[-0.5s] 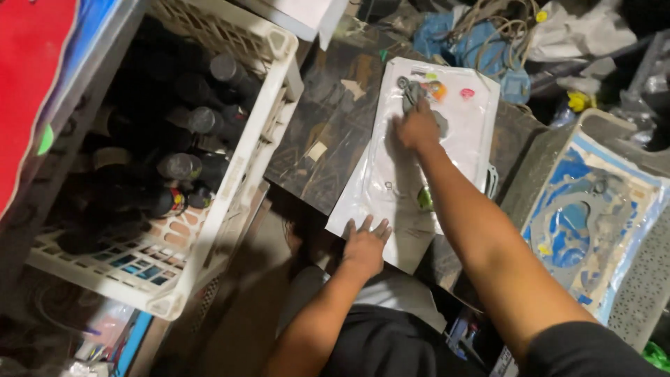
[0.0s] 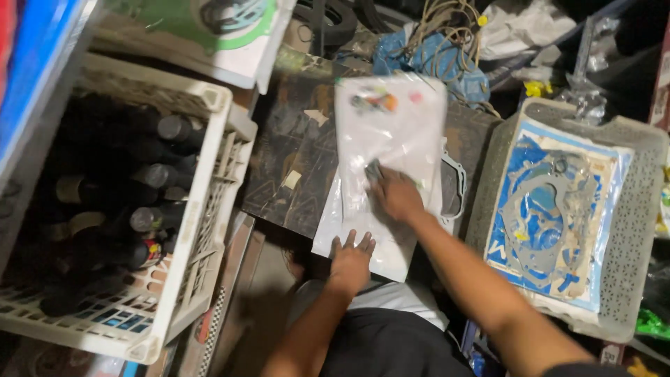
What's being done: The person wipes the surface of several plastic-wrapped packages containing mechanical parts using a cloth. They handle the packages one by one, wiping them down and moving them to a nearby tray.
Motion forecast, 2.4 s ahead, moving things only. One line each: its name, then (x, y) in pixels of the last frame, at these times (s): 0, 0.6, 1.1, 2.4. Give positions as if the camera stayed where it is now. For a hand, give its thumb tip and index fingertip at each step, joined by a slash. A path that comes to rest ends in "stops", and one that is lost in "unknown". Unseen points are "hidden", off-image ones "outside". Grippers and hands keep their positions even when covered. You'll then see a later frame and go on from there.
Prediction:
small grey wiping cloth: (375, 172) (379, 193) (373, 248) (437, 217)
white plastic-wrapped package with motorcycle picture and green logo: (389, 145) (390, 153) (383, 164) (362, 167)
left hand: (364, 266)/(373, 243) (368, 257)/(363, 249) (351, 234)/(354, 213) (372, 236)/(382, 211)
right hand: (374, 186)/(377, 175) (373, 221)/(381, 201) (379, 265)/(379, 254) (429, 218)/(442, 217)

